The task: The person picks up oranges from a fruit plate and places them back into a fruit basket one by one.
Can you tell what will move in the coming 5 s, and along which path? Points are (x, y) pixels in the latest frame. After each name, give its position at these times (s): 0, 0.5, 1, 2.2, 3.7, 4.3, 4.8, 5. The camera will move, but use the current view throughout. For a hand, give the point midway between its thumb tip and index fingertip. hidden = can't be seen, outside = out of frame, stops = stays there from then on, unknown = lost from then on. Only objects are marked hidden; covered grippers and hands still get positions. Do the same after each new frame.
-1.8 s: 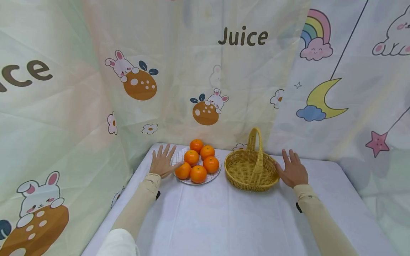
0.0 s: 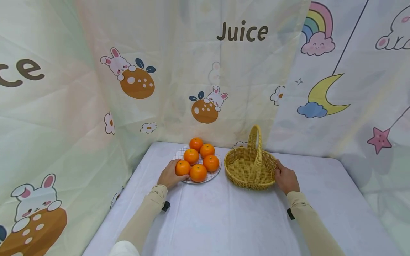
orange: (183, 168) (180, 163) (185, 158) (236, 157) (244, 170) stops
left hand: (185, 168) (182, 163) (188, 157) (241, 158) (248, 170) (246, 167) (234, 158) (226, 156)

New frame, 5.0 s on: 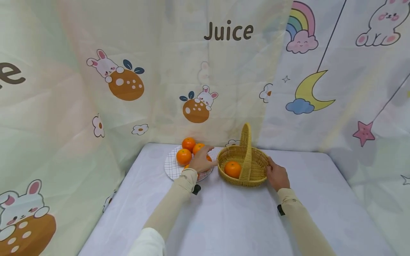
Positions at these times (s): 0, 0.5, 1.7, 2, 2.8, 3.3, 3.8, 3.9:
orange: (191, 172) (191, 172) (192, 172) (191, 172) (188, 170) (186, 167) (205, 158) (213, 156)
left hand: (217, 155) (197, 158) (195, 168) (195, 169) (192, 168) (190, 164) (210, 155) (218, 154)

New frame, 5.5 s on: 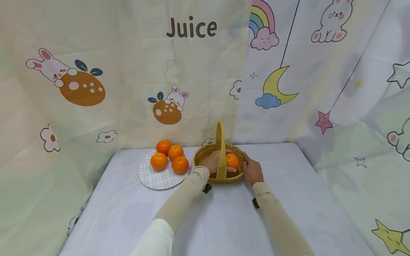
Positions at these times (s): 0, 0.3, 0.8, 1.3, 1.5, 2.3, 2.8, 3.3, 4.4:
left hand: (235, 161) (236, 165) (237, 167) (237, 167) (236, 166) (216, 153) (197, 152) (186, 155) (185, 160)

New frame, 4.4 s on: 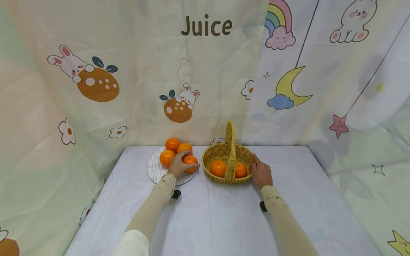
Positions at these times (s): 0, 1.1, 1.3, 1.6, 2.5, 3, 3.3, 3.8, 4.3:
orange: (190, 164) (190, 161) (189, 158) (189, 151) (204, 147) (213, 146) (214, 145) (218, 146) (221, 150)
left hand: (194, 158) (193, 158) (192, 154) (193, 149) (208, 143) (217, 143) (218, 141) (223, 143) (226, 147)

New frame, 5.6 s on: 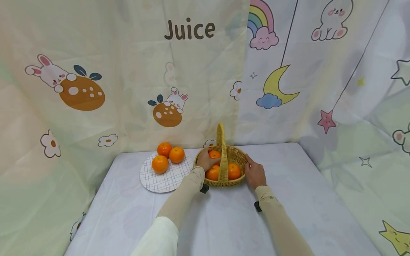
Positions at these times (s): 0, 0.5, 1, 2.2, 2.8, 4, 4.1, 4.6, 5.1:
orange: (160, 164) (160, 164) (160, 164) hidden (159, 165) (159, 163) (159, 163) (158, 161) (167, 152)
left hand: (218, 154) (217, 153) (214, 151) (172, 150) (161, 157) (161, 162) (161, 162) (161, 159) (171, 150)

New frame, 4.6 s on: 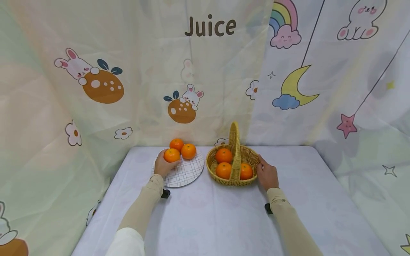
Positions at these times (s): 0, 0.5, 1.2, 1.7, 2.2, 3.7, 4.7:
orange: (172, 156) (181, 148) (212, 145) (230, 148) (237, 151) (243, 156) (242, 157)
left hand: (174, 155) (185, 146) (215, 144) (235, 147) (241, 150) (243, 153) (226, 145)

